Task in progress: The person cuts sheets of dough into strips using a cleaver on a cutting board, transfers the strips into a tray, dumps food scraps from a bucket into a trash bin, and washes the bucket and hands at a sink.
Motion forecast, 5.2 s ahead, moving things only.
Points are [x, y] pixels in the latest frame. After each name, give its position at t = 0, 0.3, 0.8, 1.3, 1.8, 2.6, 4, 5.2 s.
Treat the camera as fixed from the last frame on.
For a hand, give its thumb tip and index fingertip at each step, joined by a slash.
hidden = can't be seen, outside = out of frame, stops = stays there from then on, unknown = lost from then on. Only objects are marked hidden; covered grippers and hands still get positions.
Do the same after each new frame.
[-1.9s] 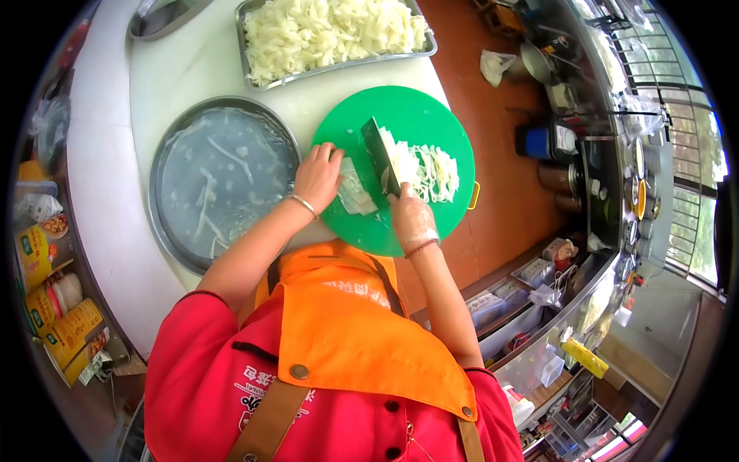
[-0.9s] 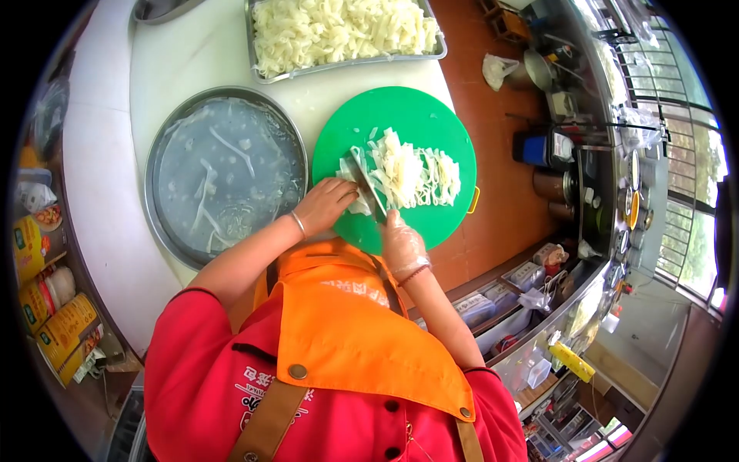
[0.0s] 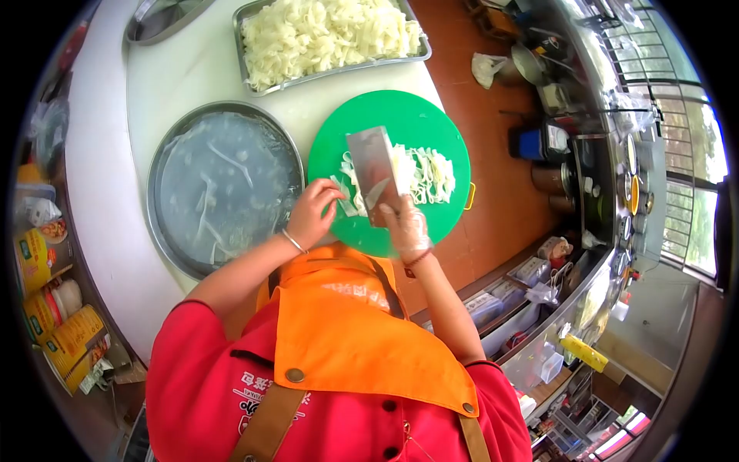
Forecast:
steel cleaver with dark handle: [374, 173] [464, 189] [419, 180] [402, 76] outside [417, 8] [389, 143] [389, 143]
bunch of cut dough strips: [416, 174] [416, 174] [415, 163] [398, 37] outside hidden hidden hidden
left hand: [333, 204]/[339, 194] [338, 196]/[330, 188] [414, 168]/[391, 157] [395, 61]/[375, 58] outside [388, 4]/outside [259, 244]/[250, 234] [252, 221]/[248, 221]
right hand: [383, 209]/[393, 204] [463, 204]/[470, 204] [416, 202]/[428, 194] [404, 95]/[418, 87] [404, 9]/outside [435, 21]/[435, 8] [412, 240]/[412, 238] [262, 220]/[260, 214]

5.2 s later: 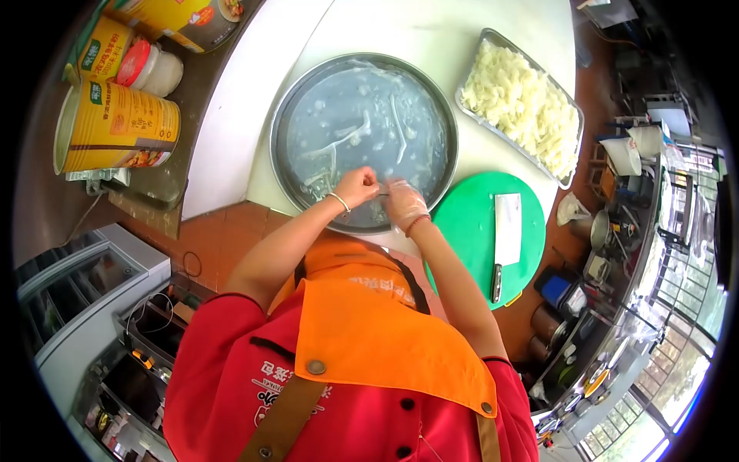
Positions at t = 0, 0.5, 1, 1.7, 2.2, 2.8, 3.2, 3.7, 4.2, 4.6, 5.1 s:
steel cleaver with dark handle: [507, 234] [507, 234] [507, 234] [507, 234] [507, 234] [507, 234] [507, 234] [507, 234] [515, 221] [520, 249] [551, 298]
translucent dough sheet: [364, 141] [366, 150] [369, 107] [369, 106] [366, 107] [445, 78] [522, 227] [506, 242] [509, 235] [504, 238] [501, 237]
left hand: [378, 188]/[373, 185] [327, 158]/[324, 155] [342, 74]/[343, 67] [314, 129]/[315, 122] [313, 94]/[310, 88] [343, 44]/[345, 36] [485, 167]/[487, 164] [477, 216]/[475, 213] [465, 243]/[491, 233] [465, 227]/[487, 219] [464, 232]/[487, 222]
right hand: [389, 196]/[390, 190] [408, 147]/[408, 144] [414, 100]/[418, 97] [425, 135]/[423, 126] [428, 90]/[426, 85] [546, 117]/[548, 114] [580, 272]/[582, 274] [553, 264]/[554, 264] [499, 278]/[504, 275] [514, 293]/[518, 292] [536, 324]/[543, 328]

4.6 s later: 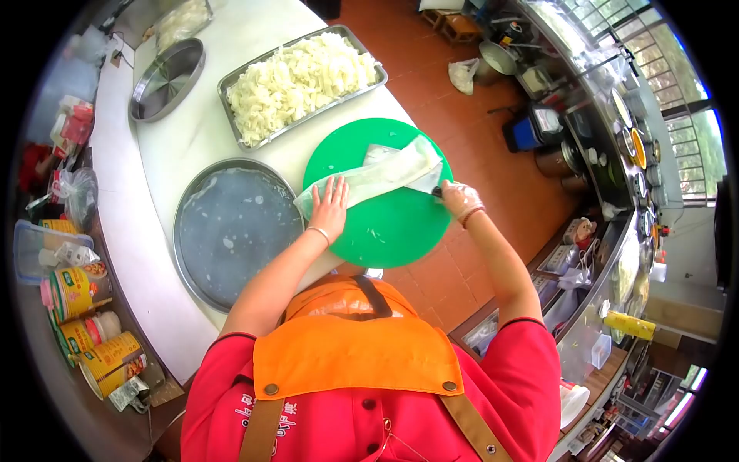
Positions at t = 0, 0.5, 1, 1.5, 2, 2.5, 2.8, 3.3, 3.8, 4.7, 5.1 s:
steel cleaver with dark handle: [398, 165] [472, 158] [411, 227] [390, 221] stops
translucent dough sheet: [374, 177] [367, 180] [356, 183] stops
translucent dough sheet: [239, 231] [239, 231] [239, 231] [231, 242] [224, 242] [228, 247] [221, 242] [204, 220] [209, 218] [269, 163] [381, 176]
left hand: [338, 208]/[345, 183] [341, 212]/[346, 185] [283, 277]/[277, 270] [270, 291]/[267, 288] [264, 290]/[261, 284] [240, 272]/[235, 269] [215, 271]/[214, 273] [190, 244]/[184, 237] [195, 261]/[194, 256] [206, 199]/[206, 192] [303, 210]/[305, 205]
right hand: [443, 194]/[447, 189] [497, 189]/[507, 183] [458, 229]/[459, 229] [396, 220]/[397, 204] [280, 285]/[282, 273] [266, 237]/[265, 236] [241, 213]/[243, 212] [241, 199]/[241, 192] [245, 185]/[243, 180] [359, 95]/[358, 90] [464, 132]/[463, 128]

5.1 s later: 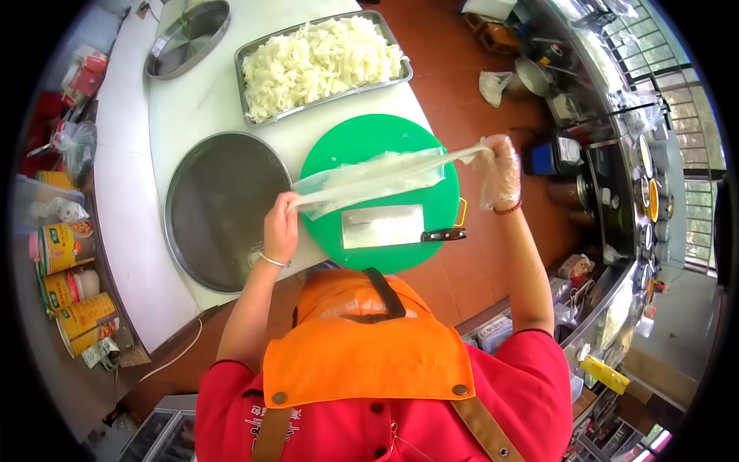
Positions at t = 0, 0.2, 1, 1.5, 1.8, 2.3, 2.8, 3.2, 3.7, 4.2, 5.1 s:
steel cleaver with dark handle: [388, 228] [388, 228] [386, 228] [427, 224] [462, 176] [451, 176] [458, 183] [449, 175] [448, 177] [434, 178] [416, 180]
left hand: [292, 204]/[296, 198] [309, 203]/[310, 201] [343, 199]/[355, 184] [407, 132]/[411, 113] [456, 156]/[465, 140] [440, 145]/[443, 136] [448, 151]/[448, 142] [435, 146]/[440, 137] [436, 148]/[437, 137] [422, 151]/[421, 139] [401, 149]/[401, 140]
right hand: [480, 152]/[481, 147] [452, 157]/[453, 158] [436, 241]/[434, 236] [456, 264]/[461, 257] [468, 205]/[474, 209] [460, 207]/[469, 207] [465, 219]/[474, 226] [453, 206]/[465, 213] [452, 211]/[465, 221] [439, 214]/[451, 222] [428, 207]/[443, 215]

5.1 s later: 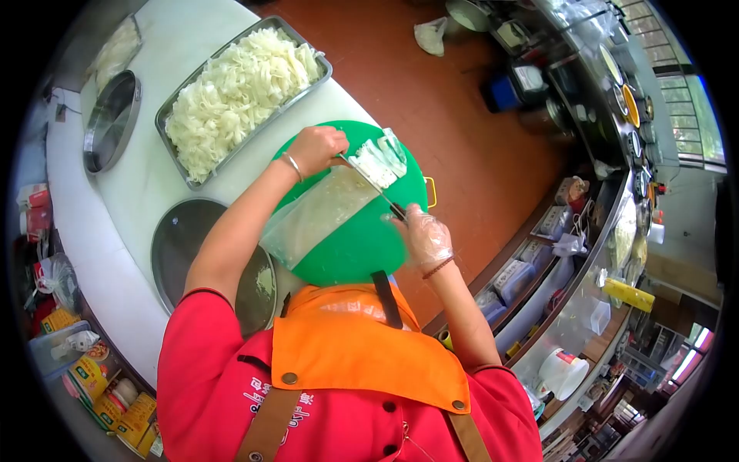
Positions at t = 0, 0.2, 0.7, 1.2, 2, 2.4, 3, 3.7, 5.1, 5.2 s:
steel cleaver with dark handle: [369, 184] [364, 185] [353, 191] [343, 200] [324, 216] [316, 225] [303, 237] [292, 249] [316, 218] [315, 224]
translucent dough sheet: [320, 216] [320, 216] [320, 216] [320, 216] [320, 216] [320, 216] [320, 216] [320, 216] [277, 255] [278, 255]
left hand: [341, 161]/[337, 153] [336, 164]/[333, 156] [325, 170]/[320, 162] [316, 182]/[310, 172] [297, 200]/[289, 189] [293, 210]/[285, 201] [282, 219]/[273, 210] [272, 230]/[259, 220] [270, 239]/[261, 231] [274, 241]/[267, 233]
right hand: [388, 215]/[407, 215] [382, 224]/[404, 225] [369, 224]/[388, 223] [361, 229]/[381, 228] [343, 253]/[362, 249] [334, 260]/[352, 256] [318, 267]/[337, 263] [308, 280]/[324, 274] [343, 256]/[357, 255] [340, 257]/[354, 255]

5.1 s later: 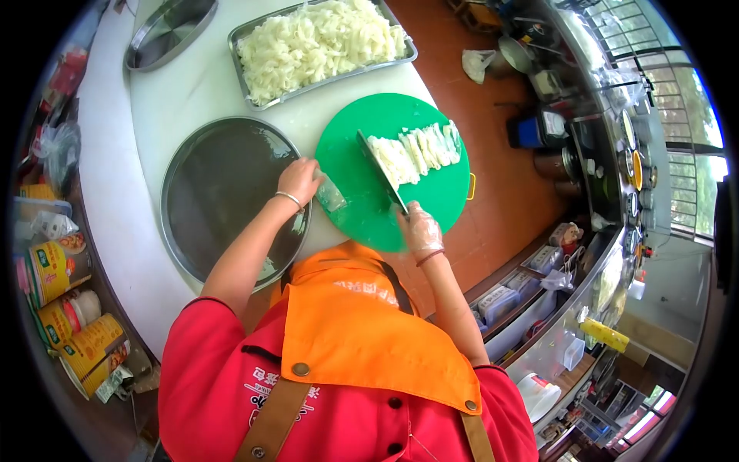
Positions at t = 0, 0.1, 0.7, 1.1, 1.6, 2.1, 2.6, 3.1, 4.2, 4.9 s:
steel cleaver with dark handle: [381, 169] [379, 174] [380, 167] [365, 178] [370, 176] [361, 175] [369, 185] [431, 165] [429, 163] [331, 38]
translucent dough sheet: [329, 193] [330, 194] [362, 186] [365, 194] [367, 190] [364, 191] [360, 193] hidden hidden hidden
bunch of cut dough strips: [415, 152] [415, 152] [415, 152] [415, 152] [415, 152] [415, 152] [415, 152] [415, 152] [385, 159] [306, 49]
left hand: [322, 178]/[314, 169] [327, 181]/[321, 172] [347, 166]/[347, 154] [351, 200]/[364, 191] [350, 197]/[363, 187] [351, 199]/[363, 188] [348, 200]/[360, 190] [348, 195]/[341, 189] [402, 151]/[386, 146] [311, 25]/[289, 30]
right hand: [397, 211]/[408, 215] [395, 211]/[406, 213] [399, 204]/[408, 206] [395, 211]/[400, 209] [395, 206]/[405, 206] [387, 206]/[397, 204] [395, 214]/[404, 213] [438, 194]/[439, 198] [439, 186]/[441, 185] [345, 58]/[352, 59]

